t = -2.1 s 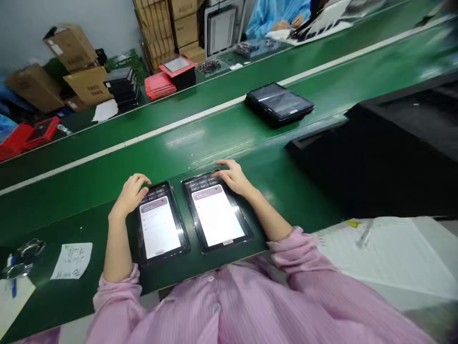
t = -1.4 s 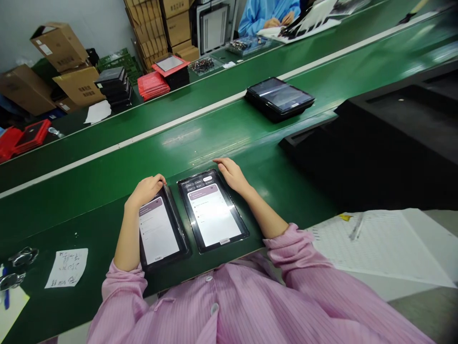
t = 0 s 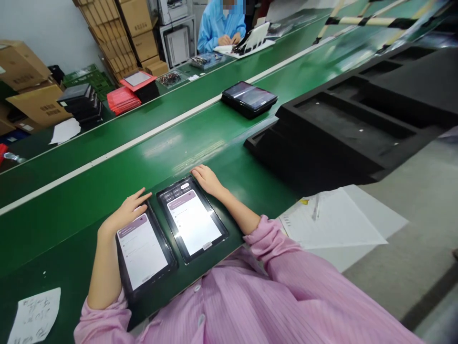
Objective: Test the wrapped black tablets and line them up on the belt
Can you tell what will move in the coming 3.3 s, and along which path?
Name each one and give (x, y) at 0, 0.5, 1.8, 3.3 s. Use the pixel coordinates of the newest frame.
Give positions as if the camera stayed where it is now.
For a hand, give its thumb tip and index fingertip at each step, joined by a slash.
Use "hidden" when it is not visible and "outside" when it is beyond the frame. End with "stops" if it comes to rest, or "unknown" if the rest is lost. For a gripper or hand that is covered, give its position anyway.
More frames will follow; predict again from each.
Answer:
left hand: (147, 205)/(151, 195) (138, 205)/(143, 193) (149, 235)/(147, 196) (144, 231)/(153, 206)
right hand: (192, 169)/(189, 177) (188, 181)/(183, 184) (196, 206)/(196, 176) (201, 196)/(199, 187)

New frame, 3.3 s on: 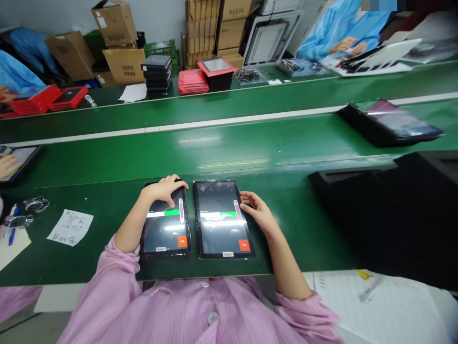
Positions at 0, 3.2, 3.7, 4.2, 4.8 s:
left hand: (171, 206)/(187, 189) (138, 173)/(141, 183) (138, 173)/(142, 183) (136, 213)/(138, 204) (170, 211)/(172, 193)

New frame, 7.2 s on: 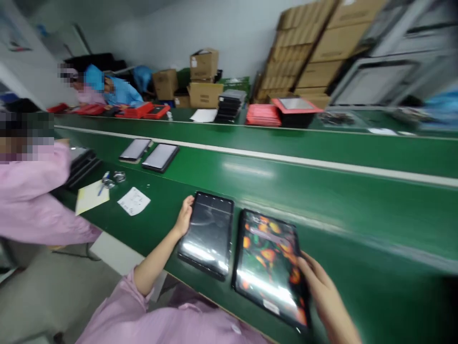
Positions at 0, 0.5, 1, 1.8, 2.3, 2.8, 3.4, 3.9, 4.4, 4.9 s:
wrapped black tablet: (209, 234) (205, 231) (203, 246) (266, 228) (289, 182) stops
wrapped black tablet: (272, 268) (242, 248) (213, 230) (267, 219) (286, 174) (293, 171) stops
wrapped black tablet: (135, 150) (135, 150) (135, 150) (135, 150) (135, 150) (135, 150) (135, 150) (135, 150) (165, 151) (197, 171)
wrapped black tablet: (160, 157) (160, 157) (160, 157) (160, 157) (160, 157) (160, 157) (193, 157) (193, 161) (197, 161) (229, 171)
left hand: (189, 206)/(193, 197) (191, 207)/(195, 197) (188, 205)/(194, 194) (226, 190)/(229, 185) (219, 184)/(224, 180) (177, 161)/(179, 162) (163, 163)/(173, 161) (161, 166)/(170, 163) (164, 168)/(172, 165) (217, 187)/(220, 186)

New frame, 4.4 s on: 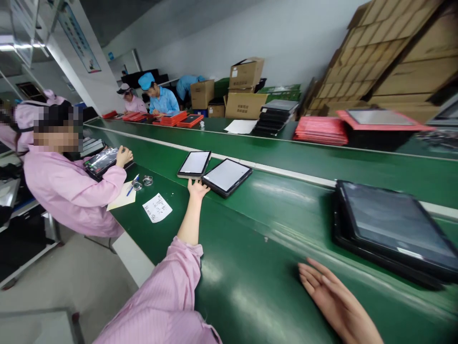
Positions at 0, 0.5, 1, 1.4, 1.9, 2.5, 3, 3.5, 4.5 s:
wrapped black tablet: (195, 163) (227, 191) (270, 253) (273, 273) stops
wrapped black tablet: (227, 176) (267, 194) (319, 294) (304, 334) (309, 334) stops
left hand: (190, 178)/(199, 177) (250, 211)/(253, 211) (256, 319)/(269, 309) outside (233, 269)/(227, 237) (205, 251)/(203, 229) (210, 252)/(209, 232) (219, 249)/(220, 230) (254, 225)/(251, 225)
right hand: (319, 274)/(310, 261) (331, 276)/(321, 261) outside/(349, 334) outside (261, 334)/(258, 309) outside/(290, 332) outside/(291, 327) outside/(311, 335) (356, 286)/(331, 265)

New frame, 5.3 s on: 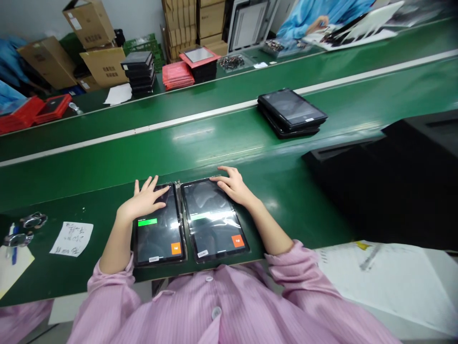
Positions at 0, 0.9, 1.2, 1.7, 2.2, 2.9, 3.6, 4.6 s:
left hand: (164, 203)/(168, 189) (162, 185)/(163, 182) (164, 177)/(160, 189) (164, 191)/(155, 188) (181, 205)/(187, 182) (181, 204)/(185, 176) (165, 191)/(167, 171) (163, 216)/(174, 199)
right hand: (218, 181)/(211, 181) (229, 174)/(216, 175) (228, 174)/(215, 175) (231, 171)/(217, 172) (222, 176)/(219, 180) (207, 181)/(219, 180) (213, 187)/(221, 163) (226, 202)/(227, 192)

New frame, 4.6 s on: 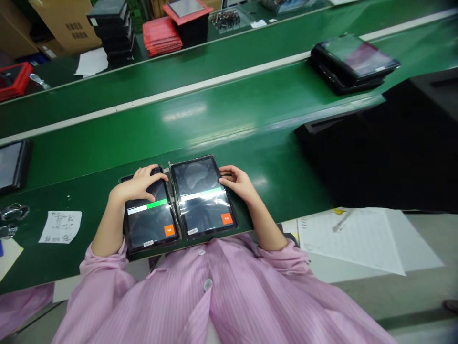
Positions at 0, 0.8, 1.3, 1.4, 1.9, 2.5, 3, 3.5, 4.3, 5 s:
left hand: (155, 199)/(166, 181) (154, 198)/(166, 179) (153, 199)/(166, 179) (153, 199)/(166, 179) (153, 198)/(154, 169) (152, 198)/(149, 170) (159, 200)/(159, 170) (159, 199)/(161, 169) (155, 200)/(154, 172) (127, 233)/(114, 215)
right hand: (218, 180)/(219, 171) (218, 181)/(218, 170) (218, 181)/(218, 170) (218, 180)/(218, 170) (218, 180)/(218, 169) (218, 180)/(218, 169) (218, 180)/(218, 170) (218, 180)/(218, 170) (217, 180)/(218, 169) (207, 224)/(197, 216)

